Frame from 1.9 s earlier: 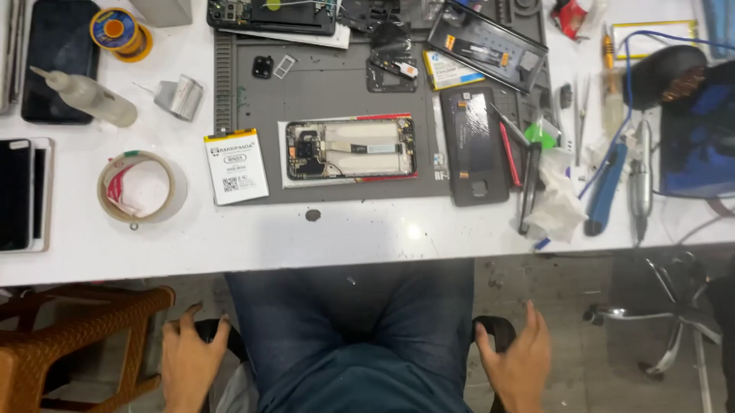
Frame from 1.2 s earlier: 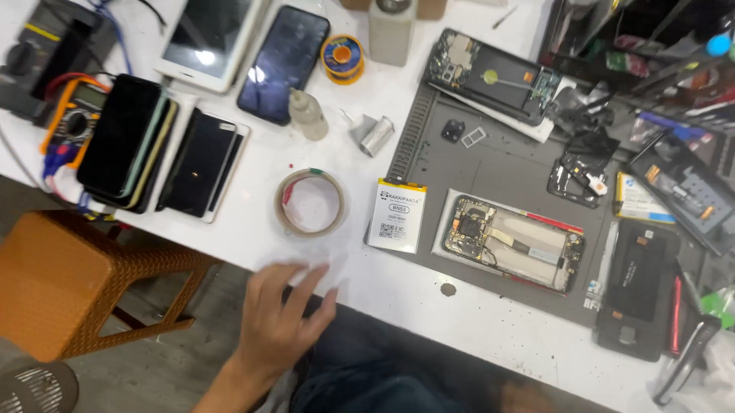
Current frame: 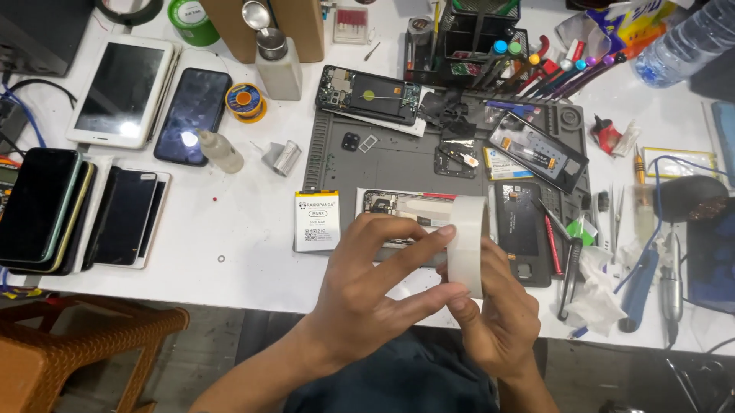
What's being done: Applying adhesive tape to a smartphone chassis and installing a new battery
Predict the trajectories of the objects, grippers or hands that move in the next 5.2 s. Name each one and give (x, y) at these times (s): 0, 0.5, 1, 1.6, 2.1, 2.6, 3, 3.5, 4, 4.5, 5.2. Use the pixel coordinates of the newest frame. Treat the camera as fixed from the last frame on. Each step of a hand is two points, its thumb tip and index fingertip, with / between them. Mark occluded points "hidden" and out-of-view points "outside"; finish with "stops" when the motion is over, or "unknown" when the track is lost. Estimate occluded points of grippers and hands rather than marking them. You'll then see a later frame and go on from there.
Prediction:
roll of white adhesive tape: (466, 247) (475, 287) (468, 325) (459, 304) (467, 309) (480, 308) stops
blue utility knife: (640, 287) (640, 287) (640, 287) (640, 287) (661, 287) (518, 355) (519, 333) (495, 353) (466, 365) (464, 369) (460, 369)
left hand: (464, 283)/(447, 231) (476, 288)/(466, 282) (466, 297)/(463, 295) (436, 307)/(436, 295) (449, 321)/(441, 312) (460, 323)/(445, 319) (459, 326)/(445, 315) (452, 322)/(448, 317) (443, 320)/(439, 323) stops
right hand: (455, 294)/(448, 269) (462, 323)/(463, 308) (460, 334)/(471, 315) (446, 323)/(456, 311) (651, 307)/(665, 306) (517, 381)/(509, 341) (507, 345)/(511, 325) (480, 360)/(483, 344) (455, 377)/(465, 358) (452, 374)/(464, 364) (450, 374)/(462, 363)

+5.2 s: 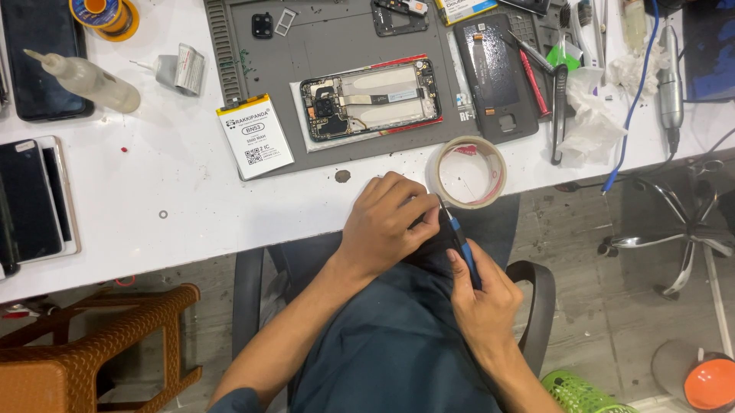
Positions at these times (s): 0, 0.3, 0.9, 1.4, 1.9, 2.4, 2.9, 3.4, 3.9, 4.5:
blue utility knife: (462, 247) (459, 242) (458, 245) (452, 247) (491, 72) outside (382, 23) (372, 27) (371, 33) (388, 11)
small piece of white tape: hidden hidden hidden hidden hidden (362, 23) (368, 67) (367, 70) hidden hidden
left hand: (428, 200)/(431, 205) (426, 197)/(428, 206) (425, 196)/(427, 207) (426, 193)/(428, 200) (370, 93)/(370, 98) (344, 15)/(348, 30) (367, 91)/(357, 65) (373, 113)/(358, 71) (387, 124)/(361, 74) (387, 123)/(367, 68)
right hand: (453, 255)/(463, 241) (447, 252)/(458, 236) (446, 253)/(453, 236) (442, 259)/(450, 242) (454, 112)/(453, 119) (384, 29)/(387, 38) (384, 63)/(391, 77) (380, 70)/(410, 78) (382, 73)/(405, 77) (386, 76)/(403, 66)

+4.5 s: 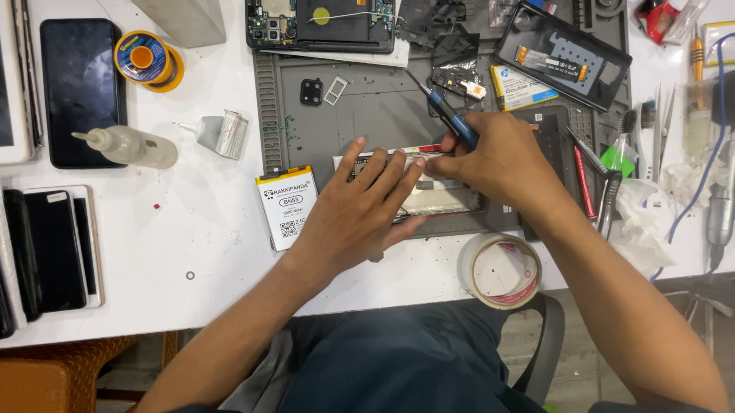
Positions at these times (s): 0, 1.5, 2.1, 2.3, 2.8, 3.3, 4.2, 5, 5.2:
blue utility knife: (450, 118) (526, 321) (523, 320) (529, 331) (491, 343) (491, 346) (489, 342) (482, 333) (482, 337)
left hand: (428, 216)/(417, 162) (465, 311)/(453, 278) (468, 301)/(463, 302) (464, 301)/(460, 308) (459, 299)/(461, 308) (462, 303)/(462, 312) stops
right hand: (433, 165)/(452, 157) (490, 316)/(516, 292) (487, 305)/(500, 294) (495, 322)/(515, 302) (480, 355)/(486, 319) (479, 354)/(484, 317) (478, 351)/(483, 316) (474, 348)/(479, 310) (473, 351)/(479, 312)

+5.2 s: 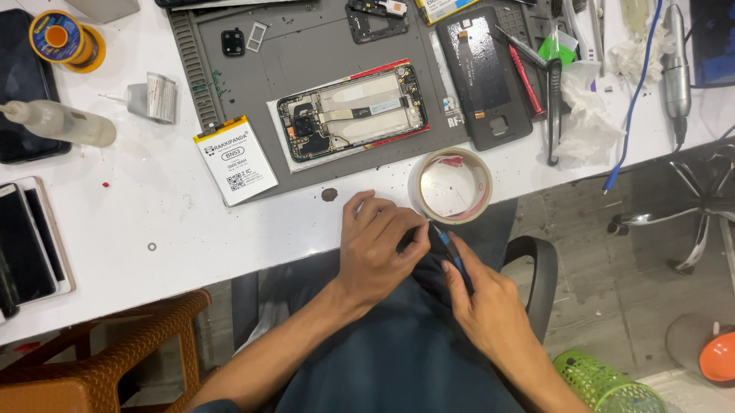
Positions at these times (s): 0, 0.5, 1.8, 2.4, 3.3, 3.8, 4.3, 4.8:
blue utility knife: (455, 258) (457, 264) (471, 272) (440, 116) (401, 44) (414, 29) (420, 30) (501, 103)
small piece of white tape: hidden hidden (413, 218) (399, 146) (383, 88) hidden hidden hidden
left hand: (417, 216)/(418, 227) (414, 215)/(415, 226) (407, 215)/(408, 212) (385, 152)/(382, 141) (379, 131)/(371, 88) (376, 124)/(372, 94) (390, 137)/(374, 94) (394, 142)/(379, 91)
right hand: (447, 272)/(450, 235) (446, 275)/(448, 240) (454, 274)/(458, 253) (415, 141)/(417, 151) (396, 79)/(410, 98) (392, 74)/(416, 78) (394, 86)/(413, 77) (463, 134)/(476, 140)

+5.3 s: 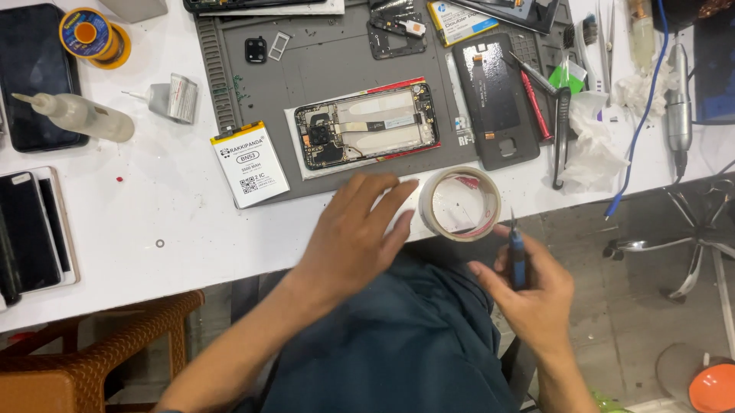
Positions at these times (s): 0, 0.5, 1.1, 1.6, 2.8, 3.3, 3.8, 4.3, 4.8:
blue utility knife: (517, 258) (493, 246) (488, 247) (486, 246) (463, 279) (462, 280) (453, 270) (453, 277) (454, 297)
left hand: (410, 205)/(413, 179) (438, 249)/(424, 217) (432, 250)/(421, 233) (431, 249)/(420, 228) (422, 236)/(418, 237) (419, 234)/(416, 235) (419, 231)/(417, 235) (419, 231)/(416, 232) (412, 232)/(411, 229)
right hand: (473, 262)/(494, 228) (468, 242)/(486, 223) (462, 242)/(478, 228) (462, 242)/(478, 229) (454, 292)/(458, 257) (452, 291)/(456, 256) (447, 283)/(450, 250) (446, 287)/(450, 251) (447, 295)/(453, 268)

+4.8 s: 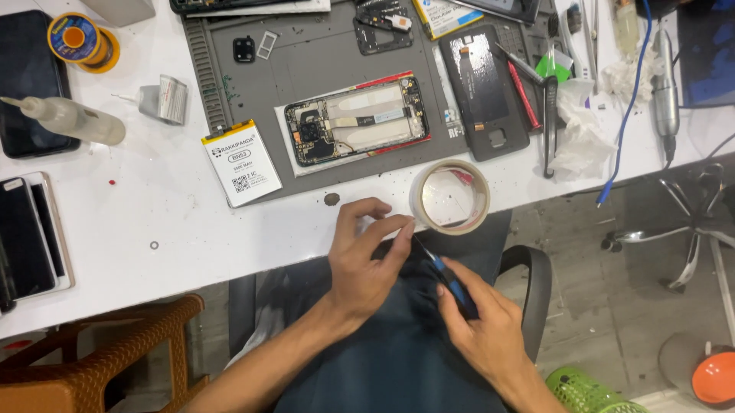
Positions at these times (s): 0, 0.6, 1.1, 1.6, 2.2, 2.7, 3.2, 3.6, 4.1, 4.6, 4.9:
roll of white adhesive tape: (450, 196) (450, 196) (450, 196) (450, 196) (450, 196) (450, 196) (456, 203) (470, 213) (469, 207) stops
blue utility knife: (452, 286) (428, 145) (374, 99) (380, 101) (393, 94) (502, 229) (464, 272) (456, 271) (462, 266) (463, 274) (455, 277)
small piece of white tape: (413, 225) (394, 172) (365, 133) hidden hidden hidden hidden hidden hidden hidden hidden
left hand: (407, 221)/(406, 218) (363, 191)/(357, 169) (355, 163)/(354, 138) (357, 160)/(360, 138) (356, 157)/(367, 140) (406, 214)/(397, 196) (426, 232)/(424, 239) (424, 232)/(420, 238) (423, 226)/(424, 227) (420, 224)/(417, 228) (421, 226)/(423, 233)
right hand: (445, 284)/(450, 257) (407, 166)/(411, 182) (378, 125)/(390, 137) (380, 125)/(393, 132) (392, 124)/(405, 129) (464, 240)/(482, 220) (453, 281)/(460, 251) (445, 278)/(451, 247) (450, 270)/(451, 244) (446, 279)/(454, 250) (441, 281)/(453, 251)

